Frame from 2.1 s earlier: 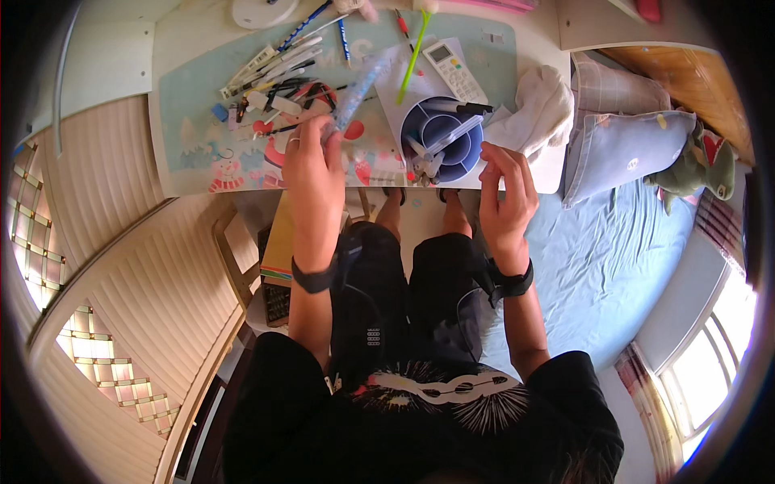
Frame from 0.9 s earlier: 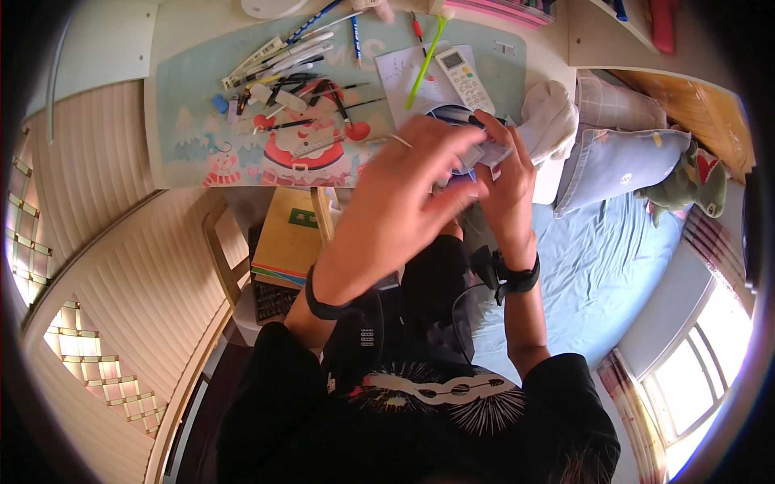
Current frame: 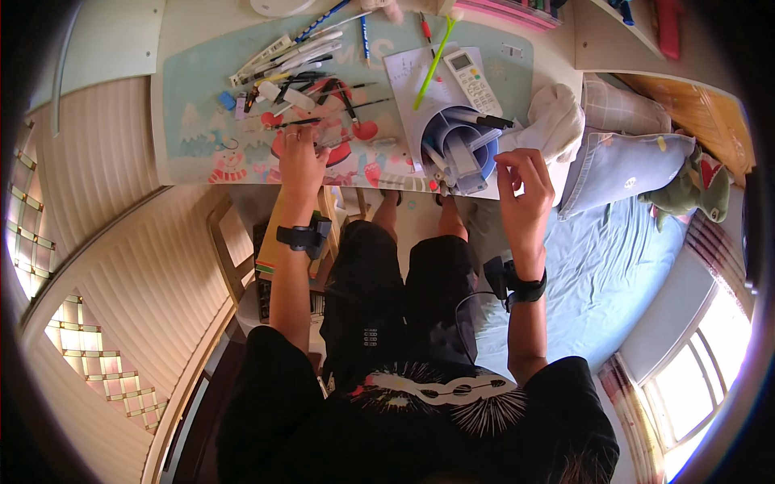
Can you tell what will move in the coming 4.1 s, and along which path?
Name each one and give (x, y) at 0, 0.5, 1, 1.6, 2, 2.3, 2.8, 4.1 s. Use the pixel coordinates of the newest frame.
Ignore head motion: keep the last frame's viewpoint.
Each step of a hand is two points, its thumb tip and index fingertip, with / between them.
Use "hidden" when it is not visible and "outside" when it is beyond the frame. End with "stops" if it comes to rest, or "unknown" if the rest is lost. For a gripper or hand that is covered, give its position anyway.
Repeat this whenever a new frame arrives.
blue patterned translucent ruler: (461, 157) (461, 157) (461, 157) (461, 157) (470, 157) (490, 162) (522, 197) (510, 164)
clear plastic ruler: (327, 137) (331, 140) (338, 135) (539, 204) (516, 179) (520, 188) (538, 248) (519, 182)
left hand: (326, 147)/(311, 131) (338, 150)/(319, 130) (324, 158)/(318, 153) (459, 197)/(452, 159) (466, 189)/(469, 149) (469, 192)/(480, 171) (514, 256)/(529, 236) (346, 168)/(346, 162)
right hand: (504, 168)/(502, 160) (502, 175)/(501, 168) (504, 185)/(504, 177) (513, 188)/(532, 179) (496, 171)/(514, 151) (510, 193)/(532, 173) (534, 223)/(541, 211) (489, 174)/(513, 145)

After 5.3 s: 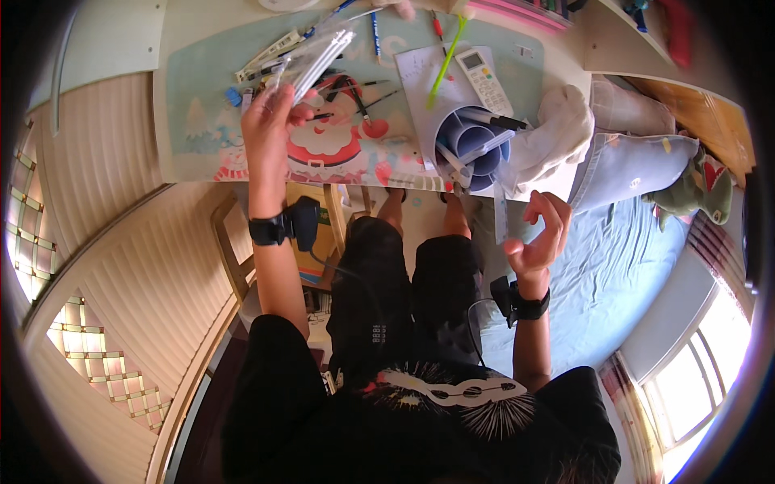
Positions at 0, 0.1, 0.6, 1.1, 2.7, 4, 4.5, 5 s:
clear packet of white pen refills: (315, 65) (335, 82) (489, 215) (481, 144) (473, 146) hidden hidden hidden
thin black pen refill: (381, 99) (381, 99) (381, 99) (381, 99) (375, 97) (546, 170) (487, 168) (488, 149)
left hand: (286, 87)/(296, 86) (301, 101)/(309, 99) (443, 214)/(449, 205) (370, 181)/(378, 174) (362, 107)/(365, 96) (464, 142)/(475, 132) (434, 127)/(462, 124) (437, 128)/(466, 127)
right hand: (494, 244)/(535, 193) (506, 236)/(542, 194) (539, 242)/(544, 226) (512, 121)/(494, 110) (576, 179)/(576, 147) (527, 156)/(519, 146) (518, 171)/(513, 165) (500, 152)/(498, 144)

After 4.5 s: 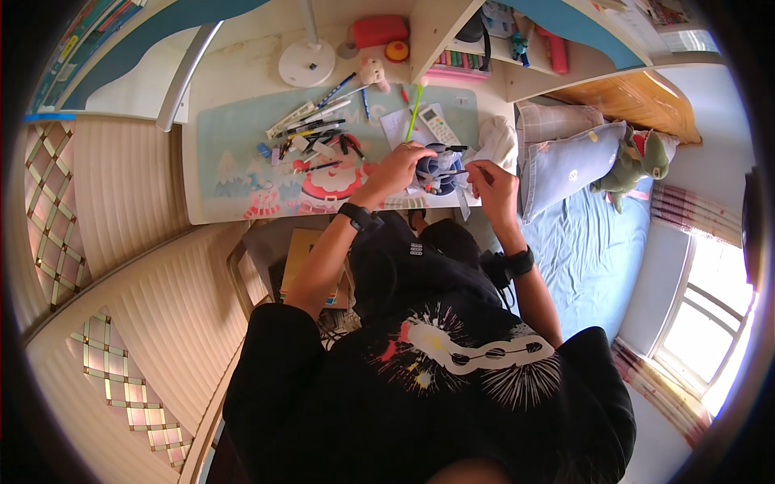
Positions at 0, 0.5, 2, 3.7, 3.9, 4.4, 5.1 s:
black and clear pen: (322, 166) (322, 166) (317, 162) (473, 166) (468, 166) (447, 162) hidden
left hand: (416, 159)/(433, 154) (417, 160)/(436, 156) (331, 162)/(335, 147) (417, 174)/(426, 166) (404, 174)/(411, 167) (345, 175)/(349, 171) (325, 142)/(326, 165)
right hand: (471, 170)/(468, 168) (459, 162)/(457, 158) (477, 172)/(474, 161) (479, 170)/(479, 165) (477, 171)/(475, 165) (453, 167)/(450, 159) (490, 175)/(487, 163)

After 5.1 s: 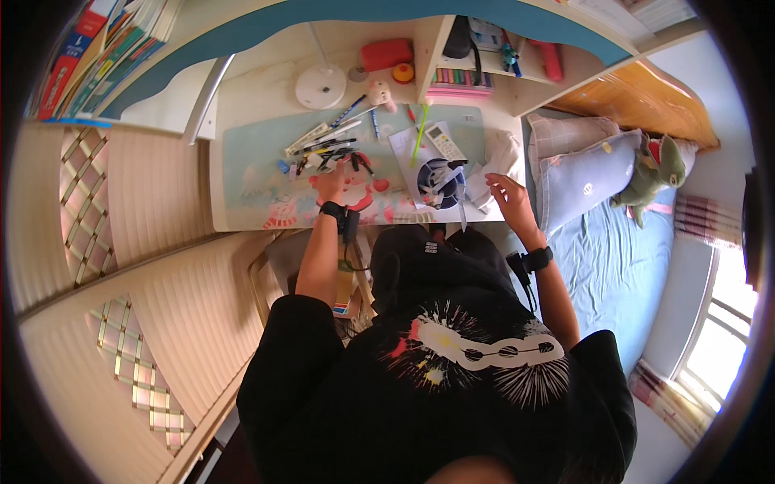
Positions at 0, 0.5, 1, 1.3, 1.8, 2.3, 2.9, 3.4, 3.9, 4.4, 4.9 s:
small white rectangular case: (338, 167) (418, 192) (473, 188) (479, 184) (466, 170) (435, 160) (426, 163) hidden hidden hidden hidden
left hand: (341, 160)/(342, 182) (417, 185)/(418, 197) (469, 185)/(468, 191) (437, 197)/(424, 193) (415, 163)/(419, 158) (409, 175)/(412, 163) (409, 182)/(414, 177) (420, 179)/(426, 165) (436, 184)/(440, 167) (471, 213)/(470, 185) (448, 224)/(452, 218)
right hand: (493, 188)/(489, 176) (482, 208)/(484, 191) (474, 203)/(478, 178) (485, 210)/(483, 187) (477, 182)/(478, 169) (442, 161)/(440, 153) (429, 166)/(431, 159) (464, 146)/(465, 140) (487, 180)/(488, 173) (469, 179)/(474, 175) (469, 181)/(474, 180)

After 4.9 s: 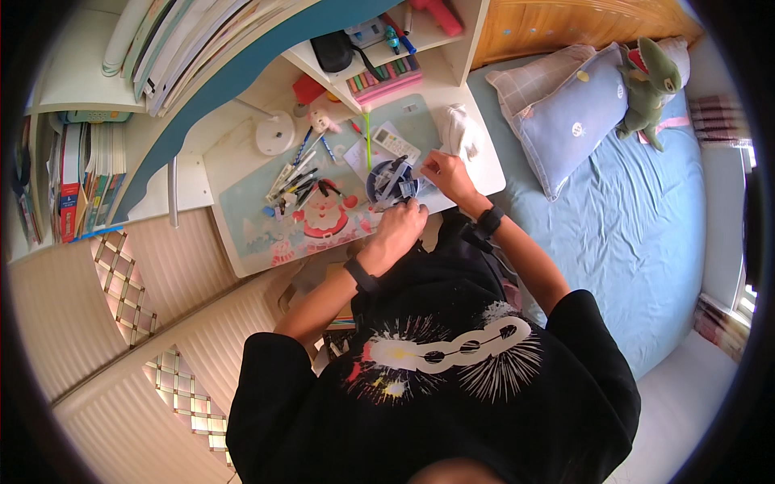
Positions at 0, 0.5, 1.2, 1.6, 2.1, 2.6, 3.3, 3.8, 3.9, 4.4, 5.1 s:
clear plastic ruler: (414, 212) (414, 212) (414, 212) (414, 212) (413, 209) (405, 183) (400, 167) (380, 188) stops
left hand: (414, 221)/(416, 214) (412, 205)/(413, 193) (406, 196)/(398, 179) (406, 205)/(411, 195) (363, 199)/(364, 193) (393, 196)/(389, 186) (393, 203)/(390, 202) (381, 182)/(379, 179) (377, 179)/(375, 177) (387, 186)/(383, 178) (387, 178)/(384, 162)
right hand: (424, 171)/(429, 168) (409, 170)/(415, 167) (412, 198)/(421, 195) (426, 180)/(419, 171) (426, 206)/(419, 199) (423, 190)/(415, 179) (417, 157)/(414, 150) (399, 160)/(393, 156) (396, 160)/(391, 157) (390, 168)/(382, 164) (398, 171)/(391, 162)

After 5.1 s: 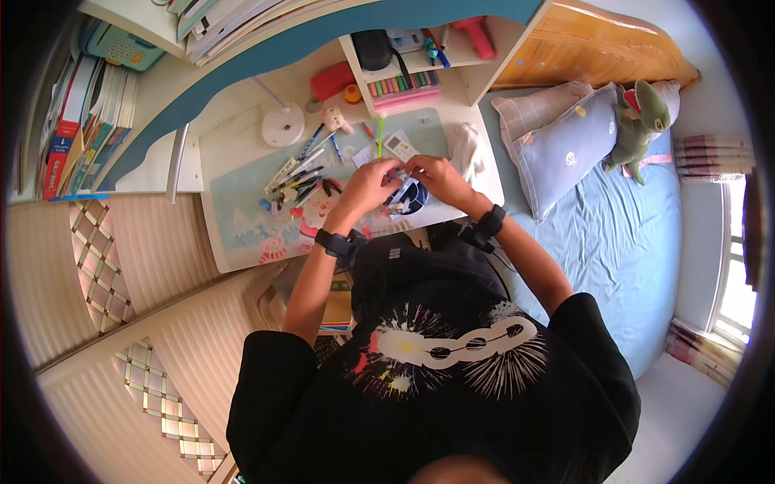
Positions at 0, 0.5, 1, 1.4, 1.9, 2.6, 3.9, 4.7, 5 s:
small white eraser: hidden hidden hidden hidden hidden hidden (300, 208) (401, 209) (419, 185)
left hand: (401, 182)/(400, 167) (394, 180)/(394, 166) (396, 193)/(398, 183) (391, 191)/(388, 185) (392, 198)/(390, 193) (395, 181)/(388, 184) (317, 197)/(315, 191) (387, 214)/(385, 203) (364, 197)/(359, 191)
right hand: (413, 176)/(408, 167) (404, 175)/(395, 160) (425, 179)/(416, 168) (404, 180)/(398, 178) (403, 175)/(398, 173) (432, 181)/(427, 168) (485, 191)/(481, 184) (397, 215)/(394, 205) (417, 190)/(414, 185)

